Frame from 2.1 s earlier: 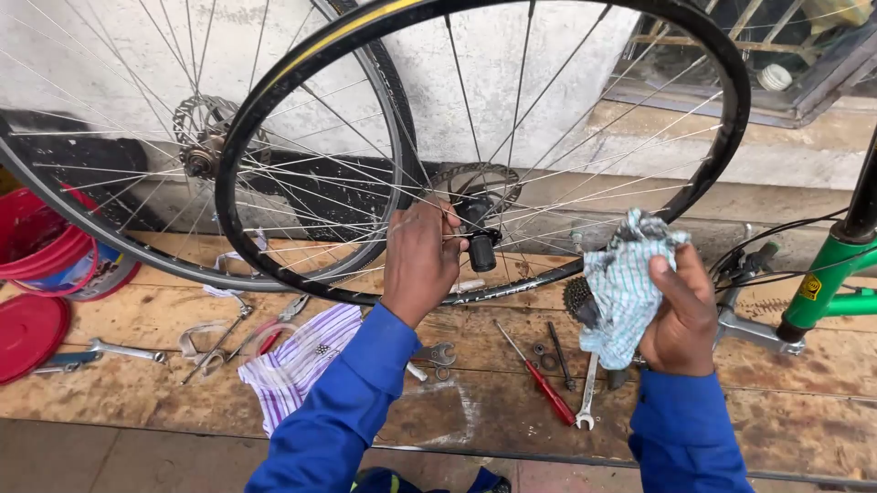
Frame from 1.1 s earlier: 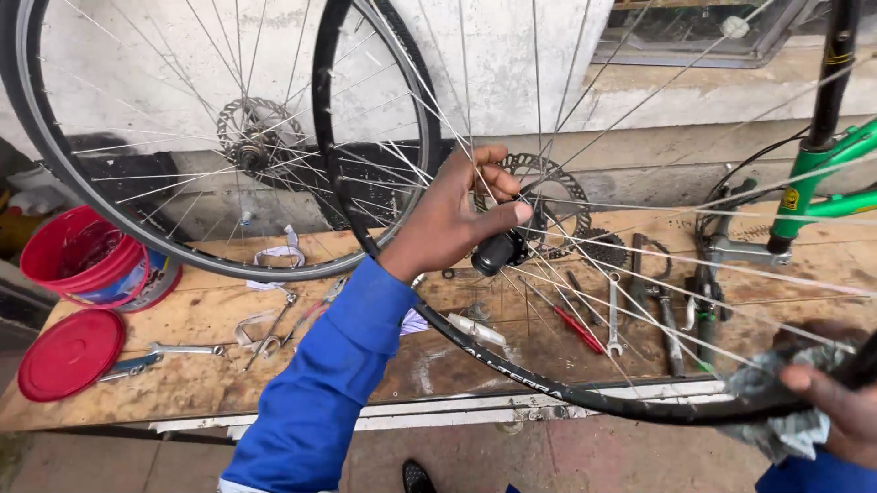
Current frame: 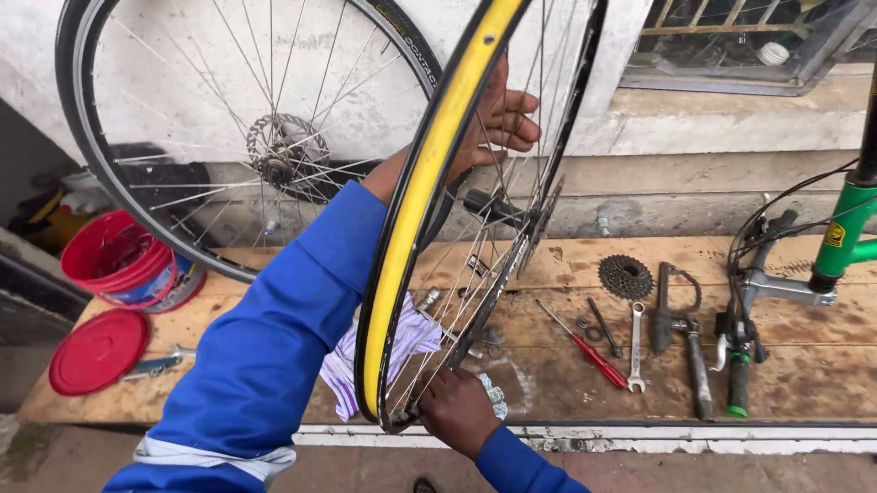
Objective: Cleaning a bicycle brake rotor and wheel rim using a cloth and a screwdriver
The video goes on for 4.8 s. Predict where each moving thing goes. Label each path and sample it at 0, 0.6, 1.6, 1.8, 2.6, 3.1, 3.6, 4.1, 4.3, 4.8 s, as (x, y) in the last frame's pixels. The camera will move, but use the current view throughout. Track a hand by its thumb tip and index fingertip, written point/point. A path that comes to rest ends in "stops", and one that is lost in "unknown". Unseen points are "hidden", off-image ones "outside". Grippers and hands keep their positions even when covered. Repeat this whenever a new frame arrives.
black tireless bicycle wheel with brake rotor: (510, 215) (544, 191) (551, 149) (545, 137) (538, 144) stops
blue-and-white checked cloth: (491, 397) (471, 327) (568, 257) (559, 239) (534, 227) (525, 231) (532, 235) (528, 223) (526, 199) (529, 200)
left hand: (496, 64)/(534, 112) (491, 14)/(542, 26) outside outside (475, 39)/outside (504, 67)/(475, 11) (550, 169)/(530, 105) (526, 102)/(497, 45) (512, 43)/outside (510, 59)/(488, 7)
right hand: (429, 402)/(425, 395) (408, 313)/(409, 307) (583, 220)/(606, 219) (582, 208)/(595, 209) (541, 183)/(550, 166) (541, 183)/(550, 166) (541, 184)/(547, 167) (533, 186)/(545, 166) stops

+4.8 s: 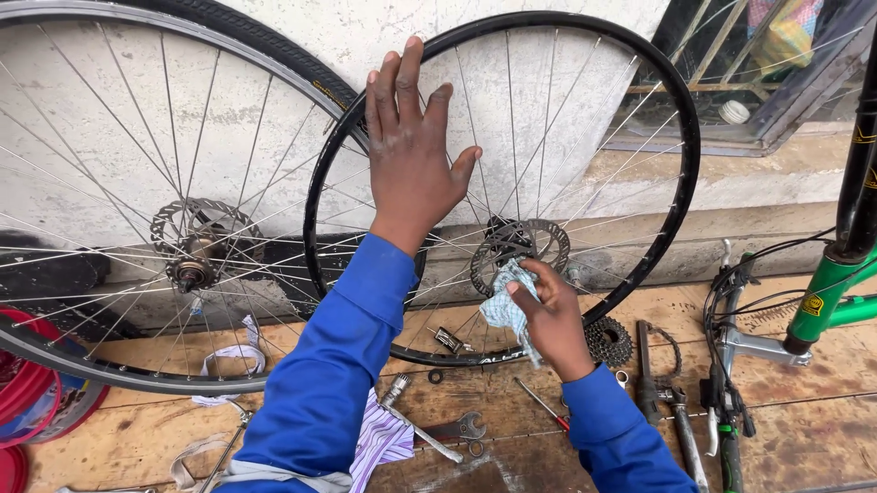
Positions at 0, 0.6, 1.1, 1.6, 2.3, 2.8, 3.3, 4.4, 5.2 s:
blue-and-white checked cloth: (508, 301) (518, 326) (509, 323) (505, 304) (495, 324) (518, 288) (502, 287) (490, 289) (508, 296)
left hand: (478, 151)/(450, 95) (528, 291)/(489, 218) (514, 286)/(490, 215) (498, 286)/(481, 218) (491, 282)/(481, 217) (503, 318)/(502, 288) (484, 311)/(485, 297) (474, 310)/(461, 275) (476, 329)/(460, 290)
right hand: (510, 284)/(517, 261) (531, 291)/(529, 264) (534, 273)/(531, 263) (520, 265)/(524, 266) (509, 278)/(512, 261) (534, 275)/(523, 267) (520, 268)/(522, 272) (517, 272)/(521, 273) (537, 270)/(533, 277)

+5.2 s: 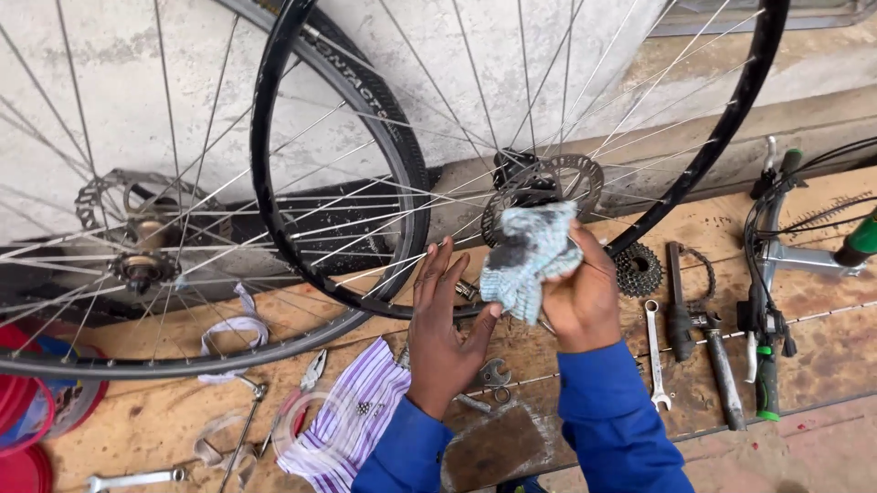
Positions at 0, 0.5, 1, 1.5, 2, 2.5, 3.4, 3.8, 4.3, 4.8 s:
blue-and-white checked cloth: (529, 256) (554, 355) (579, 357) (575, 372) (551, 357) (564, 345) (562, 352) (554, 346) (566, 335) (587, 273)
red-handled screwdriver: (602, 379) (602, 379) (602, 379) (602, 379) (602, 379) (619, 381) (636, 382) (649, 396) (631, 396) (634, 339)
left hand: (496, 306)/(470, 258) (526, 377)/(519, 329) (578, 407)/(579, 406) (556, 354)/(555, 360) (531, 351)/(510, 338) (530, 358)/(528, 354) (536, 360)/(524, 362) (537, 325)/(522, 323) (556, 319)/(533, 284) (569, 266)/(567, 267)
right hand: (564, 220)/(559, 229) (577, 328)/(571, 313) (580, 332)/(584, 323) (582, 351)/(555, 333) (568, 358)/(570, 362) (610, 357)/(597, 356) (638, 403)/(646, 394) (662, 423)/(655, 414) (650, 418)/(642, 414) (632, 371)/(623, 359)

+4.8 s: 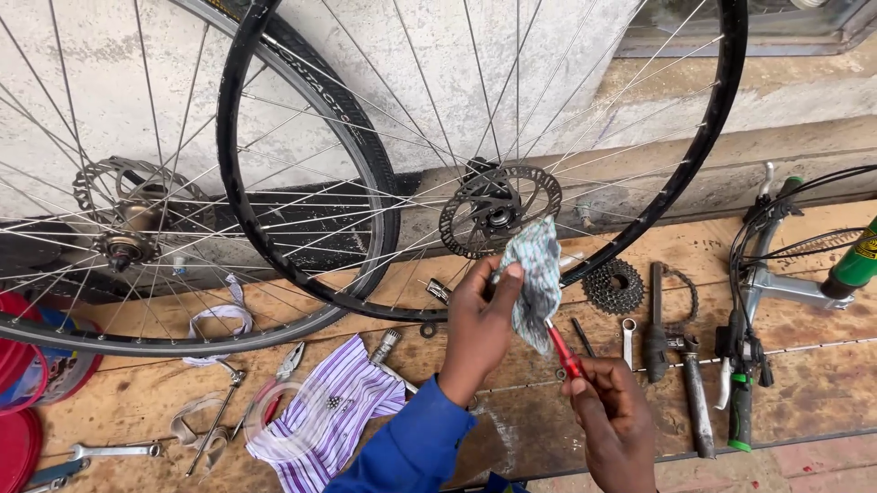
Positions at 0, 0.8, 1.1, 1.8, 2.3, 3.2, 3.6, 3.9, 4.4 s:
blue-and-white checked cloth: (534, 278) (520, 237) (521, 243) (502, 244) (484, 235) (465, 229) stops
red-handled screwdriver: (559, 342) (552, 286) (611, 336) (549, 273) (539, 286) (527, 281) (533, 284) (533, 278) (526, 277)
left hand: (516, 269)/(518, 271) (497, 281)/(513, 233) (501, 290)/(512, 240) (489, 247)/(449, 195) (489, 245)/(455, 198) (474, 231)/(445, 194) (476, 229)/(445, 192) (484, 245)/(450, 191) (483, 239)/(451, 193)
right hand: (578, 380)/(572, 368) (579, 329)/(575, 323) (633, 384)/(636, 369) (578, 328)/(586, 304) (571, 323)/(568, 318) (566, 332)/(561, 300) (548, 338)/(557, 303) (556, 317)/(541, 304) (547, 330)/(551, 292)

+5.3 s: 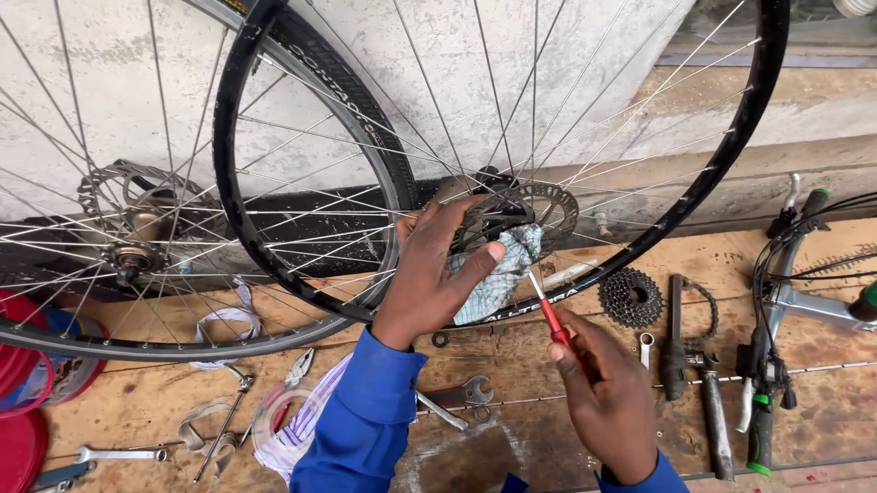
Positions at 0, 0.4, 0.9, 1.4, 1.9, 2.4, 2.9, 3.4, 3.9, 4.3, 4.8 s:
blue-and-white checked cloth: (499, 271) (496, 272) (549, 259) (531, 286) (509, 270) (507, 270) (508, 274) (500, 266) (500, 256) stops
left hand: (495, 250)/(488, 201) (468, 234)/(480, 196) (469, 237)/(483, 196) (495, 251)/(488, 199) (515, 269)/(482, 208) (513, 267)/(477, 209) (515, 267)/(478, 210) (515, 262)/(477, 211) (520, 263)/(477, 210) (512, 257)/(476, 213) (514, 256)/(477, 216)
right hand: (557, 349)/(566, 307) (568, 341)/(528, 321) (569, 342)/(525, 326) (575, 348)/(535, 330) (559, 357)/(545, 325) (568, 359)/(555, 317) (578, 352)/(556, 329) (568, 356)/(549, 335) (572, 353)/(535, 331) (555, 357)/(551, 319) (542, 362)/(576, 326)

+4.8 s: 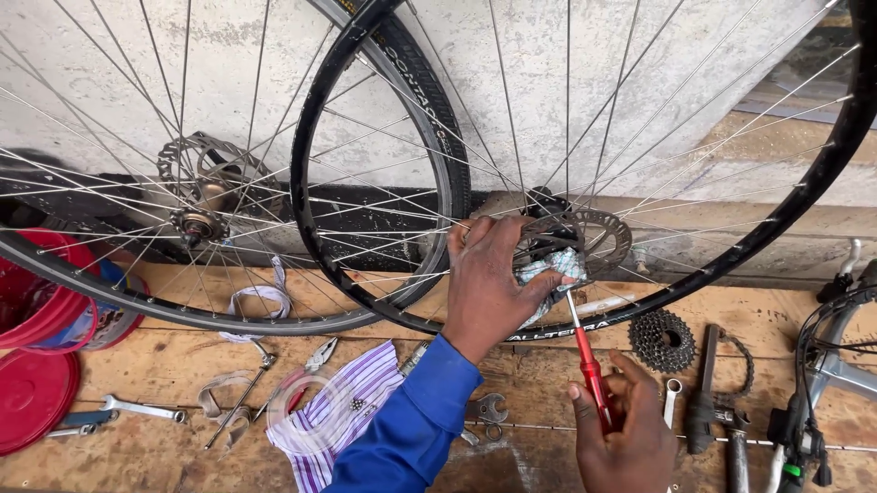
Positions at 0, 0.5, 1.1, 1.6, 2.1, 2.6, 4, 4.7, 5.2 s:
red-handled screwdriver: (582, 341) (579, 342) (579, 342) (583, 344) (582, 342) (583, 344) (587, 345) (555, 389) (537, 413)
right hand: (573, 388)/(612, 357) (602, 389)/(559, 363) (567, 390)/(592, 357) (596, 385)/(584, 357) (605, 387)/(565, 363) (592, 397)/(588, 345) (595, 384)/(614, 354) unknown

